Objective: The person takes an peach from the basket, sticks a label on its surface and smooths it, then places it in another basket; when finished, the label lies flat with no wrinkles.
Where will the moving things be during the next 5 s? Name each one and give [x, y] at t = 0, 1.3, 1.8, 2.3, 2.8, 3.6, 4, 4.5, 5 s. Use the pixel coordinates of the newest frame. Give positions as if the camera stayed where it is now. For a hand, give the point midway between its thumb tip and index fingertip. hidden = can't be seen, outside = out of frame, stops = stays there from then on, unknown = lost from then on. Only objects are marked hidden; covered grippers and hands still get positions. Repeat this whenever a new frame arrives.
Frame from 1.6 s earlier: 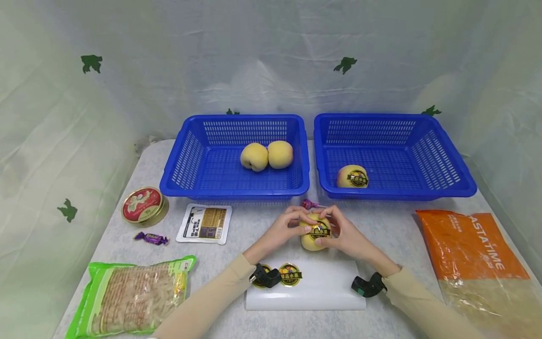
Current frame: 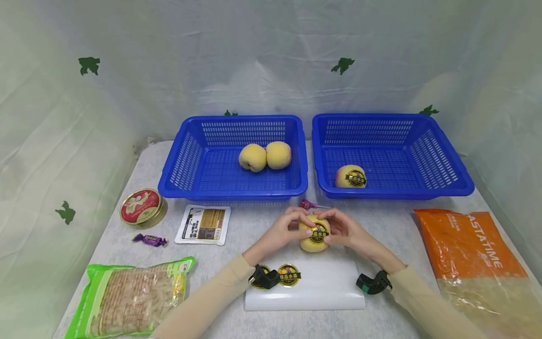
yellow peach: [314, 234] [334, 209] [347, 150] [346, 145] [339, 154] stops
left hand: [305, 230] [328, 206] [343, 145] [345, 141] [337, 144] [335, 134] [292, 144] [253, 190] [250, 190]
right hand: [313, 228] [395, 188] [394, 189] [394, 189] [393, 189] [393, 189] [388, 191] [348, 184] [300, 152]

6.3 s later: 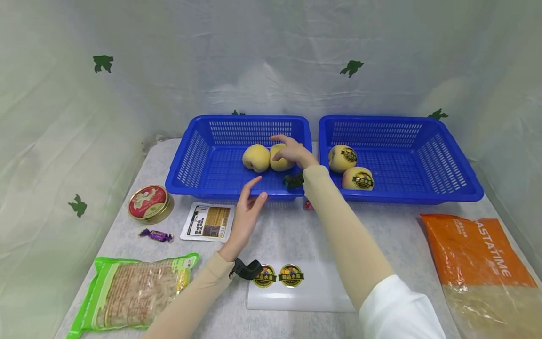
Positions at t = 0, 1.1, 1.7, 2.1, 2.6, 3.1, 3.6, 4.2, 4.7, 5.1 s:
yellow peach: [282, 157] [273, 146] [300, 149] [321, 186] [328, 226] [322, 232] stops
left hand: [255, 185] [255, 185] [256, 185] [256, 185] [255, 185] [256, 185] [263, 217] [267, 278] stops
right hand: [264, 149] [262, 140] [291, 143] [312, 180] [319, 223] [312, 230] [317, 226] [289, 269] [284, 275] [285, 274]

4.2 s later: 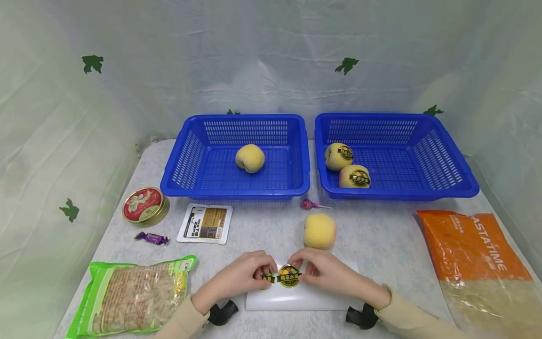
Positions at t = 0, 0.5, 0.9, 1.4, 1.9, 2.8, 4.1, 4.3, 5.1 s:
round black and gold label: [289, 276] [289, 278] [289, 277] [288, 278] [289, 287] [320, 233] [324, 232] [325, 233] [319, 230]
left hand: [266, 279] [267, 279] [267, 278] [267, 277] [268, 277] [303, 234] [310, 229] stops
right hand: [287, 269] [283, 276] [283, 275] [284, 276] [285, 276] [317, 227] [317, 220] [317, 219] [316, 228]

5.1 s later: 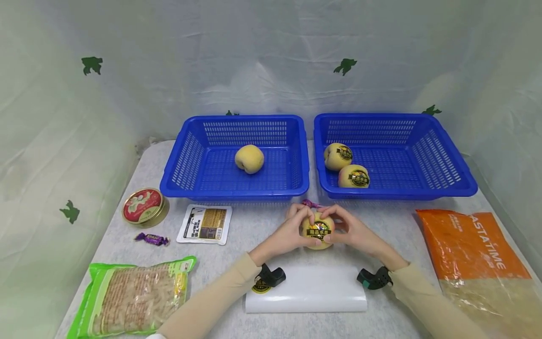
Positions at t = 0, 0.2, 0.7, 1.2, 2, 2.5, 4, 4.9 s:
yellow peach: [318, 232] [319, 232] [319, 232] [320, 232] [321, 233] [322, 233] [353, 194] [388, 161]
round black and gold label: [318, 230] [319, 230] [320, 230] [322, 232] [323, 234] [324, 233] [352, 191] [392, 157]
left hand: [308, 232] [308, 232] [306, 231] [308, 229] [310, 226] [313, 231] [351, 191] [391, 157]
right hand: [315, 228] [315, 229] [314, 229] [319, 222] [322, 224] [316, 228] [402, 194] [402, 191]

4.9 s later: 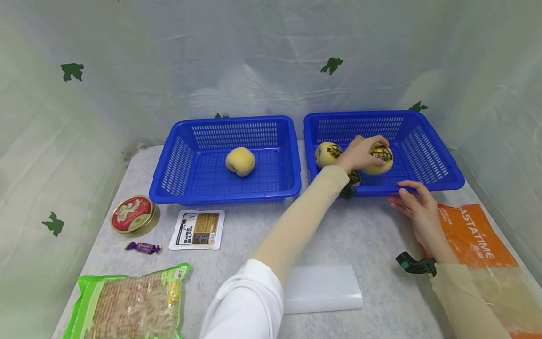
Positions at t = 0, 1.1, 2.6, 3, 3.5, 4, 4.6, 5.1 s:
yellow peach: [378, 159] [370, 176] stops
yellow peach: [240, 162] [240, 162] [240, 162] [240, 162] [240, 162] [239, 163] [246, 160] [242, 142]
round black and gold label: [381, 154] [374, 176] stops
left hand: [380, 155] [372, 153] [231, 192] stops
right hand: [392, 187] [392, 188] [295, 163] [248, 136] [231, 145] [225, 159] [232, 159] [229, 138]

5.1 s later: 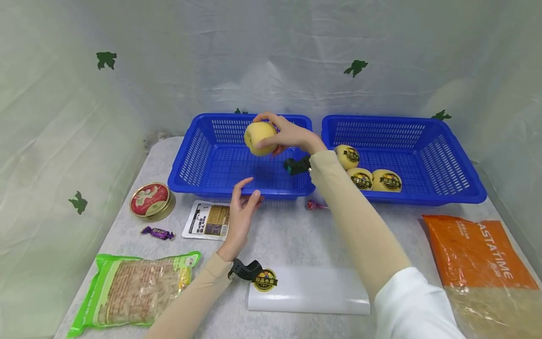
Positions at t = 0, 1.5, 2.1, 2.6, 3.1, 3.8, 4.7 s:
yellow peach: [261, 138] [320, 230] [319, 236] stops
round black and gold label: [265, 280] [265, 280] [265, 280] [265, 280] [265, 280] [265, 281] [275, 268]
left hand: [247, 185] [247, 186] [246, 185] [256, 229] [252, 302] stops
right hand: [248, 134] [305, 230] [309, 236] [303, 239] [272, 269] [262, 279] [273, 259]

